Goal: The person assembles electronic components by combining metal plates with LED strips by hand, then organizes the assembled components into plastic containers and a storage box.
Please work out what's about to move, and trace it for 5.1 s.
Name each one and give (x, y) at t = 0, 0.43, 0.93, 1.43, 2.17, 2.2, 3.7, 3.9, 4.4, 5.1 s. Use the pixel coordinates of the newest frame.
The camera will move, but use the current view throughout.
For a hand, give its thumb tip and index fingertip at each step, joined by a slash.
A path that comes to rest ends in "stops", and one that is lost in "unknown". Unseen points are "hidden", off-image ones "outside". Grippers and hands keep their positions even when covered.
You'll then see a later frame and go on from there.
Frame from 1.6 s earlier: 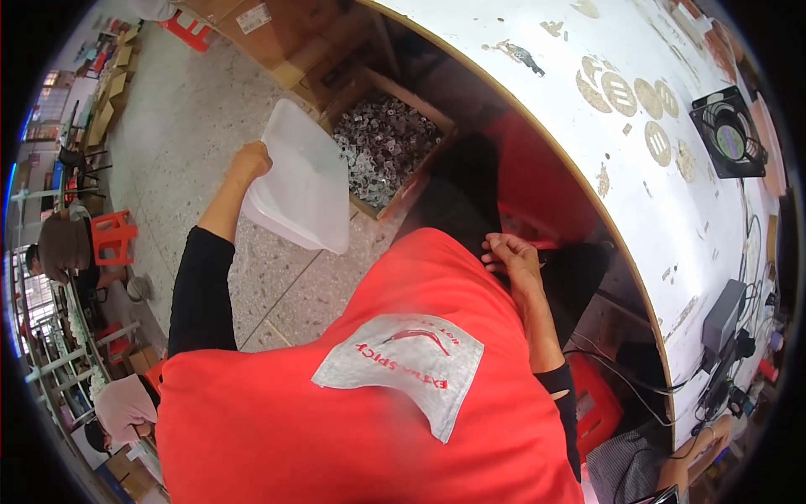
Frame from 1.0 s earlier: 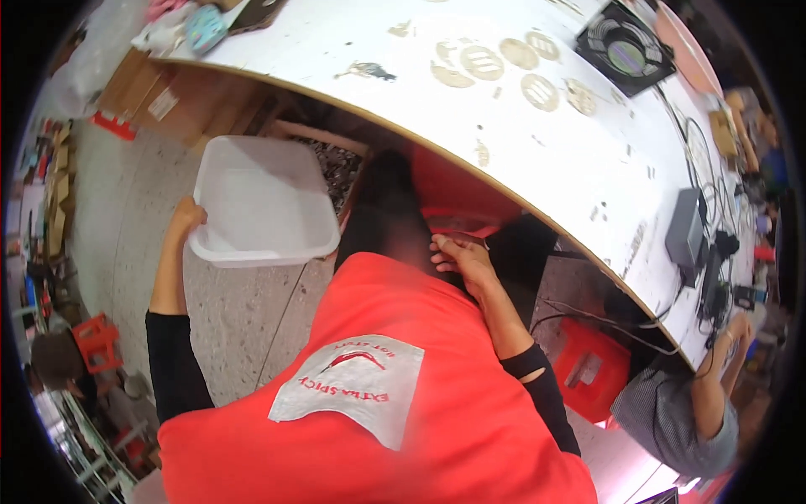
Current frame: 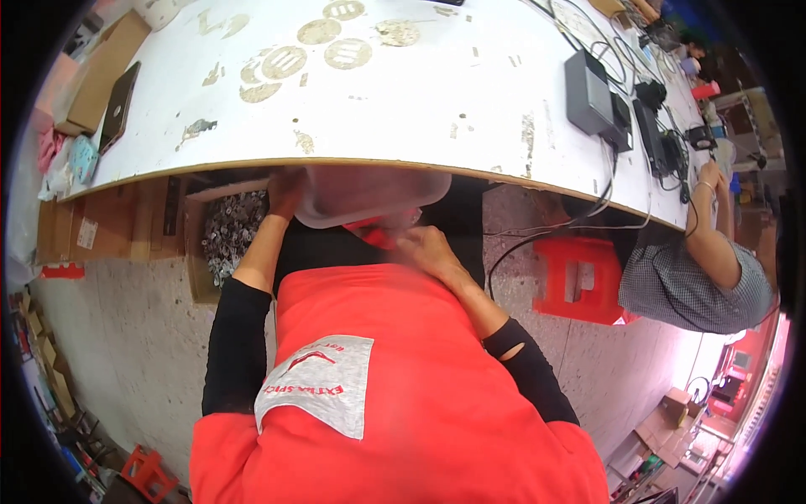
translucent plastic tub: (371, 186) (367, 193) (365, 199) (373, 207) stops
left hand: (304, 177)/(290, 161) (293, 183)/(285, 167) (294, 197)/(289, 189) (319, 23)/(306, 3) (299, 48)/(295, 13) (299, 49)/(296, 13) (311, 39)/(293, 15) (317, 37)/(296, 12) outside/(194, 3) (185, 28)/(163, 50)
right hand: (400, 241)/(401, 239) (402, 238)/(403, 236) (385, 245)/(383, 238) outside outside outside outside outside outside outside

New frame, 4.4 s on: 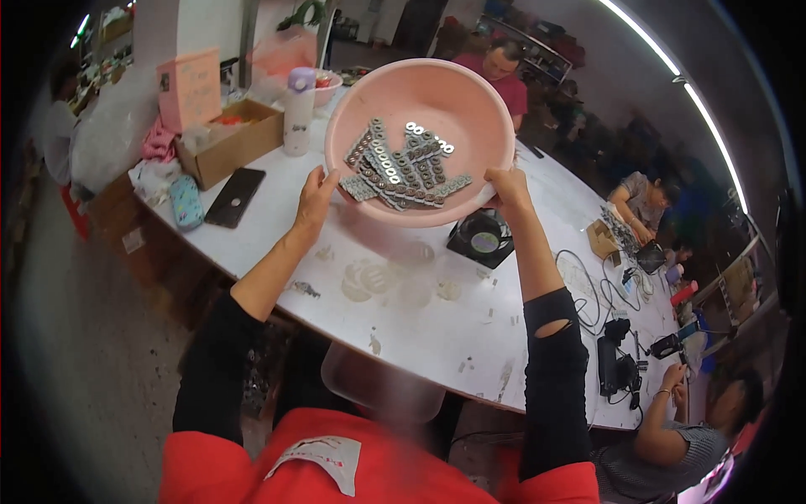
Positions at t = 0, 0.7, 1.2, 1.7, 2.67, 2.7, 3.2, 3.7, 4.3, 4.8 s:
pink plastic basin: (419, 141) (367, 143) (352, 140) (396, 120) (550, 196) (563, 203) (552, 204) (547, 197) stops
pile of metal LED strips: (401, 168) (350, 190) (345, 227) (346, 237) (313, 225) (322, 223) (315, 224) (343, 235) (344, 238) (336, 246)
left hand: (334, 171)/(330, 168) (318, 189)/(290, 184) (325, 195)/(287, 182) (325, 204)/(300, 186) (301, 196)/(286, 184) (306, 195)/(292, 183) (306, 193)/(291, 183) (328, 202)/(311, 195) (333, 195)/(323, 183) (323, 220)/(310, 198)
right hand: (487, 170)/(483, 170) (444, 178)/(449, 174) (438, 173)/(445, 149) (473, 166)/(477, 148) (549, 205)/(549, 207) (550, 208)/(551, 210) (547, 210)/(549, 212) (490, 214)/(486, 208) (372, 274)/(388, 245) (398, 249)/(390, 224)

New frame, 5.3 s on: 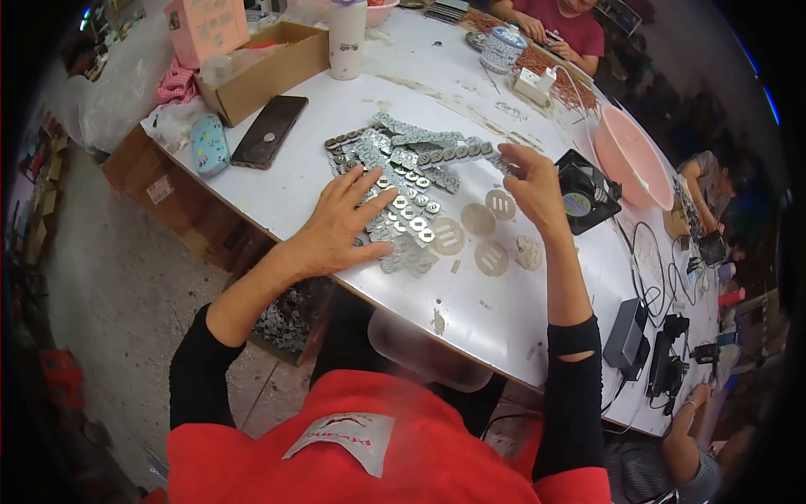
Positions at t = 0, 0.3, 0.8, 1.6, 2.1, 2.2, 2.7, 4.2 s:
left hand: (384, 251)/(393, 191) (420, 237)/(407, 184) (384, 186)/(378, 157) (358, 131)/(356, 133) (283, 121)/(278, 128) (275, 126)/(272, 133) (282, 128)/(281, 123) (420, 143)/(416, 135)
right hand: (511, 178)/(500, 149) (462, 167)/(450, 135) (402, 146)/(423, 122) (399, 187)/(403, 140) (404, 166)/(414, 155) (397, 168)/(409, 162) (394, 169)/(402, 165) (541, 243)/(532, 246)

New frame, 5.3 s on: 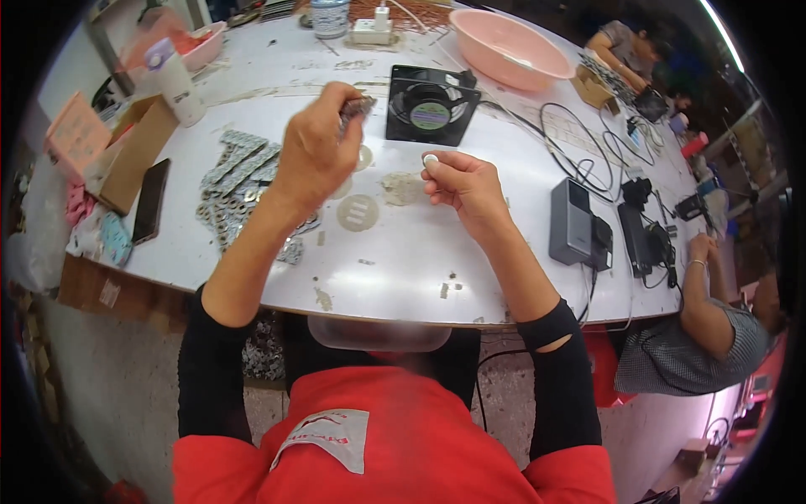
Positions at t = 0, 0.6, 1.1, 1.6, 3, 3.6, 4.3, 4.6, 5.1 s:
single metal LED strip: (355, 111) (414, 168) (417, 166) (426, 168) (423, 191) (406, 209) (418, 189) stops
silver coin battery: (431, 160) (454, 159) (465, 154) (442, 164) (435, 173) (428, 177) hidden hidden hidden
left hand: (355, 117)/(353, 102) (413, 169)/(414, 155) (414, 176)/(408, 161) (423, 178)/(425, 160) (420, 180)/(418, 180) (423, 190)/(422, 202) (419, 197)/(418, 194) (416, 194)/(416, 179) (417, 193)/(414, 182)
right hand: (432, 161)/(426, 159) (459, 160)/(450, 158) (472, 152)/(463, 149) (449, 161)/(440, 160) (437, 171)/(428, 180) (432, 175)/(430, 186) stops

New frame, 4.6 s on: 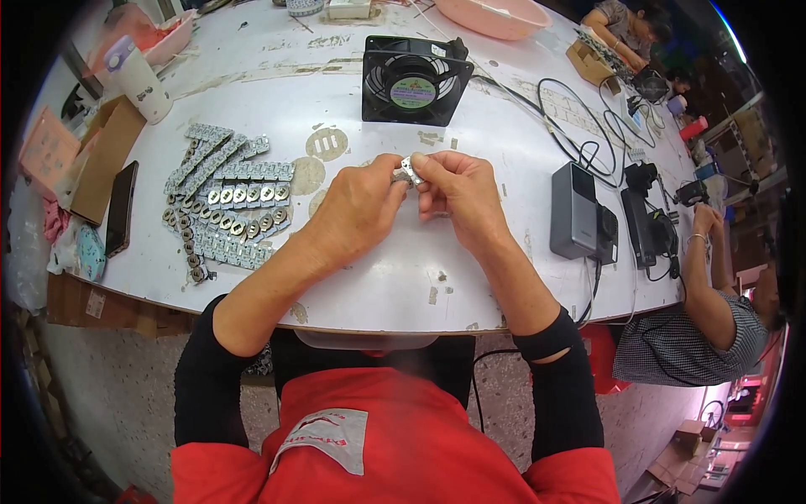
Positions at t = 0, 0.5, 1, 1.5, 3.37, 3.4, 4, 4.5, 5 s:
single metal LED strip: (402, 174) (403, 173) (403, 175) (394, 177) (407, 171) (407, 172) (402, 172) (394, 185) (394, 194)
left hand: (398, 184)/(399, 166) (399, 183)/(395, 170) (398, 184)/(396, 173) (394, 179)/(395, 163) (399, 179)/(397, 168) (399, 179)/(397, 168) (398, 181)/(394, 164) (402, 182)/(405, 167) (403, 180)/(401, 186)

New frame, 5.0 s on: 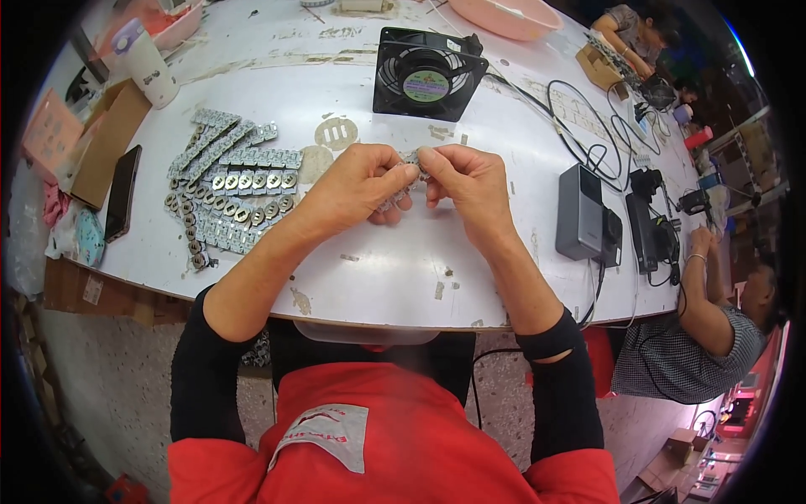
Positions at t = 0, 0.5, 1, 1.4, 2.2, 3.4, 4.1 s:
single metal LED strip: (401, 186) (411, 169) (412, 163) (412, 165) (404, 168) (402, 170) (408, 166)
small round metal LED module: hidden hidden (425, 174) (426, 170) (409, 208) stops
left hand: (410, 173)/(407, 179) (410, 178)/(401, 169) (405, 175)/(401, 152) (409, 176)/(404, 157) (412, 173)/(413, 157) (405, 172)/(404, 157) (407, 170)/(409, 152)

